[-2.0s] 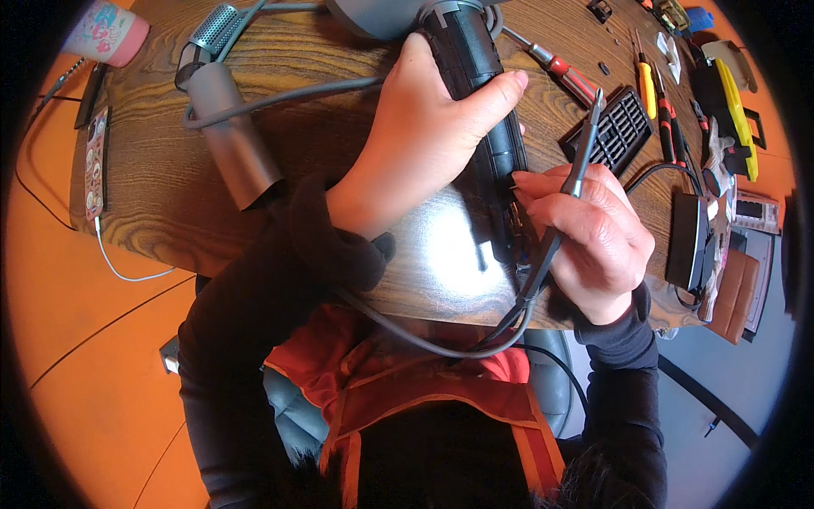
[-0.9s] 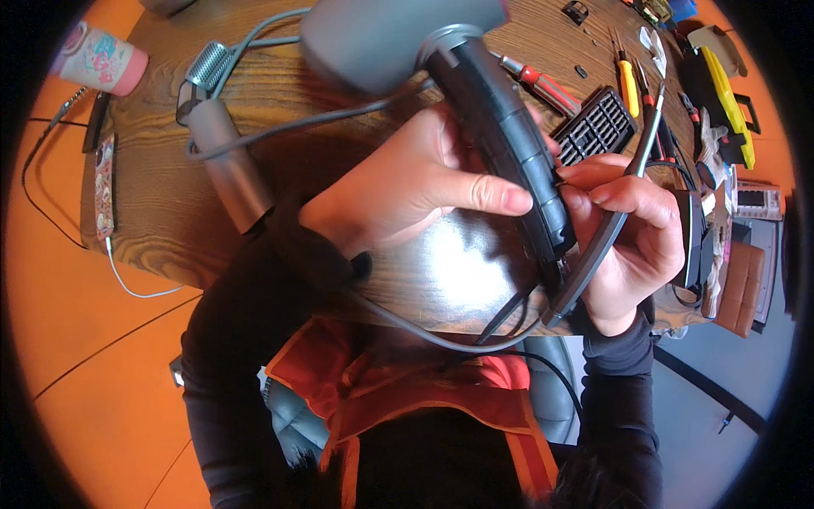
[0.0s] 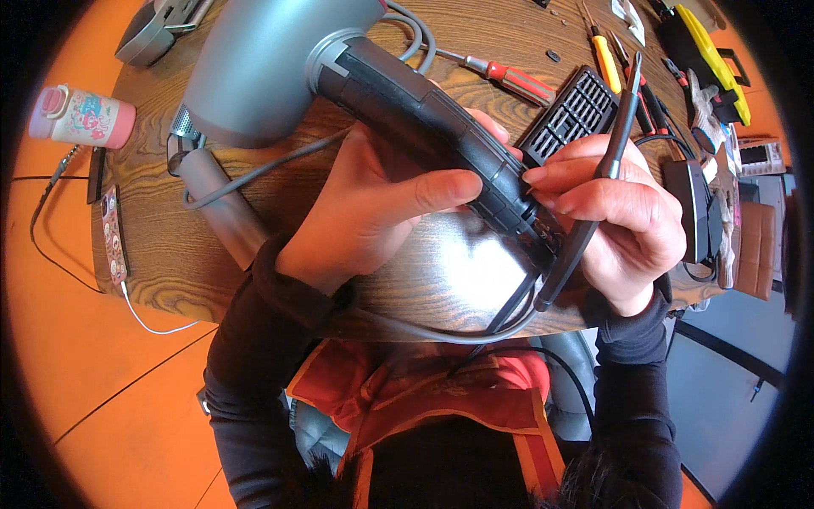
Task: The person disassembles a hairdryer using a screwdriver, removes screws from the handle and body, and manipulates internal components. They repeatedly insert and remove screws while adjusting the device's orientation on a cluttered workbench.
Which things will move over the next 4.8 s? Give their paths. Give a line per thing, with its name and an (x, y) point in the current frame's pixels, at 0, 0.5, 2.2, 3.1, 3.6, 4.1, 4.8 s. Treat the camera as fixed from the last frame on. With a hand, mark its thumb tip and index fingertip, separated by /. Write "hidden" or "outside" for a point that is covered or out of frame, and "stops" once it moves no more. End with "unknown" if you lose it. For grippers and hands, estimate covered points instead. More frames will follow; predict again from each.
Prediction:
grey and pink hair dryer with black handle: (359, 79) (357, 80) (360, 80) (334, 87) (349, 86) (352, 86) (305, 188)
grey precision screwdriver: (600, 185) (609, 193) (636, 194) (623, 272) (615, 254) (632, 228) (635, 208)
tiny metal screw: (528, 191) (530, 188) (564, 189) hidden hidden hidden (541, 201)
left hand: (482, 191)/(469, 97) (479, 191)/(469, 98) (467, 199)/(452, 89) (451, 155)/(427, 84) (459, 179)/(440, 80) (469, 183)/(458, 118) (480, 260)/(432, 132)
right hand: (553, 203)/(569, 202) (557, 214)/(580, 209) (564, 197)/(620, 184) (521, 231)/(558, 271) (527, 229)/(558, 253) (529, 221)/(594, 236) (554, 211)/(621, 192)

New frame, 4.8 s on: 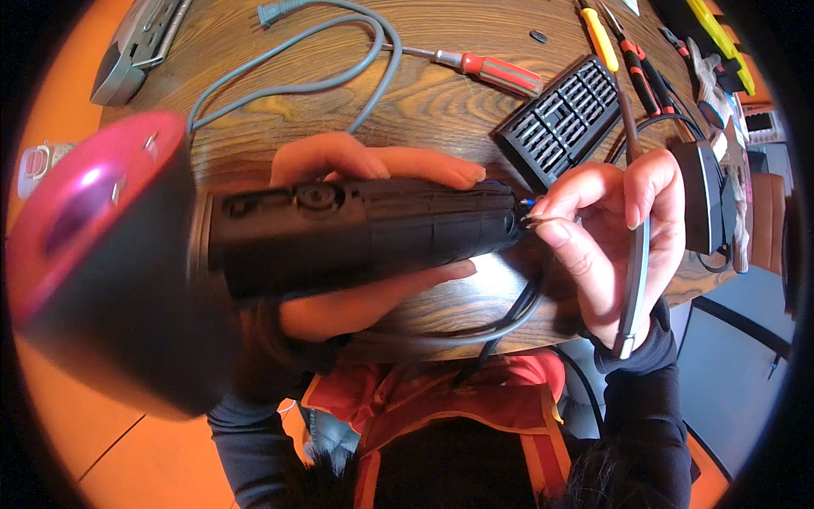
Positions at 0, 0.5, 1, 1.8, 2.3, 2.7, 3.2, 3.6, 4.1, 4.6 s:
grey and pink hair dryer with black handle: (261, 244) (265, 253) (268, 259) (270, 262) (276, 170) (316, 142) (326, 138) (323, 140) (336, 142) (342, 141)
grey precision screwdriver: (639, 223) (636, 228) (645, 230) (649, 237) (672, 163) (625, 202) (605, 200) (604, 208) (622, 220) (621, 202)
tiny metal screw: (527, 220) (512, 229) (513, 224) (516, 229) (511, 237) (513, 281) (522, 278) (517, 283) (512, 301) (516, 295)
left hand: (463, 287)/(383, 165) (461, 288)/(380, 169) (465, 291)/(385, 173) (467, 289)/(388, 173) (464, 295)/(395, 142) (458, 330)/(425, 139) (464, 330)/(436, 143) (463, 330)/(433, 152) (465, 347)/(443, 172) (471, 340)/(448, 167)
right hand: (542, 231)/(622, 203) (519, 239)/(613, 234) (515, 240)/(609, 248) (569, 246)/(637, 206) (731, 179)/(668, 127) (666, 160)/(607, 169) (638, 167)/(588, 179) (633, 175)/(588, 185) (642, 226)/(602, 164) (621, 223)/(685, 76)

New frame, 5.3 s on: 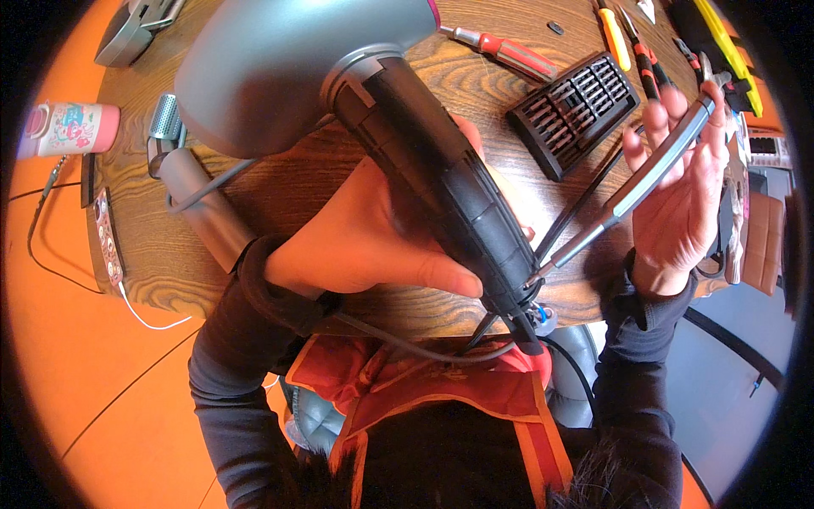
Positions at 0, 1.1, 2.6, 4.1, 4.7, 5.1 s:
grey and pink hair dryer with black handle: (382, 108) (380, 111) (345, 70) (362, 78) (366, 77) (350, 71)
grey precision screwdriver: (632, 193) (628, 207) (517, 182) (506, 218) (517, 218) (499, 228)
tiny metal screw: (525, 285) (527, 297) (409, 183) (423, 207) (431, 207) (419, 201)
left hand: (466, 298)/(468, 147) (465, 310)/(471, 158) (389, 96)/(401, 90) (411, 115)/(418, 111) (420, 122)/(422, 122) (409, 118)/(411, 117)
right hand: (718, 159)/(699, 74) (688, 165)/(690, 75) (534, 202)/(529, 173) (521, 234)/(490, 221) (526, 237)/(517, 218) (506, 235)/(493, 213)

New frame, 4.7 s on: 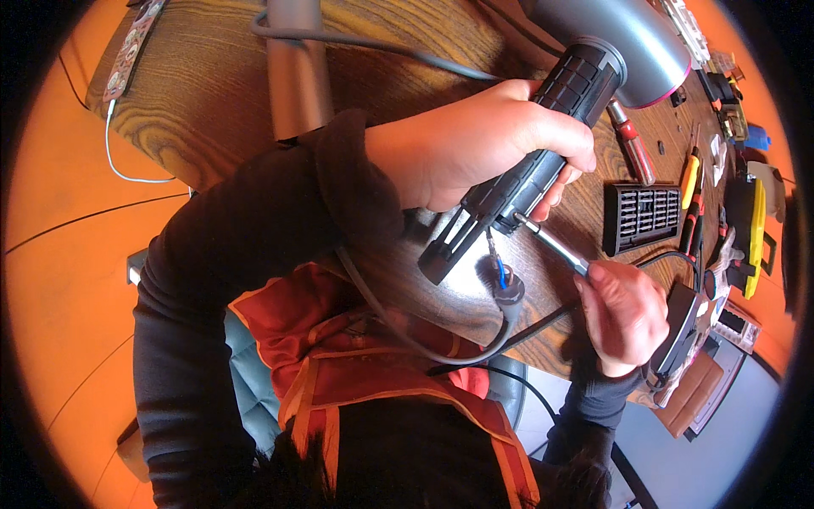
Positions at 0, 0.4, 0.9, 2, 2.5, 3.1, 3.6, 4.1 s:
grey and pink hair dryer with black handle: (576, 89) (571, 74) (567, 85) (560, 78) (570, 86) (563, 87) (575, 67) (566, 79)
grey precision screwdriver: (585, 267) (570, 267) (582, 268) (573, 267) (559, 266) (573, 276) stops
tiny metal screw: (518, 216) (514, 205) (515, 205) (511, 201) (506, 212) stops
left hand: (599, 158)/(582, 153) (595, 148)/(578, 144) (591, 144)/(580, 144) (589, 140)/(568, 149) (588, 152)/(565, 160) (585, 145)/(572, 155) (597, 137)/(572, 148) (593, 140)/(574, 155)
right hand: (578, 285)/(592, 268) (574, 276)/(572, 253) (579, 293)/(582, 268) (568, 289)/(597, 256) (579, 271)/(558, 249) (572, 298)/(578, 275) (590, 283)/(581, 253) (571, 296)/(587, 262)

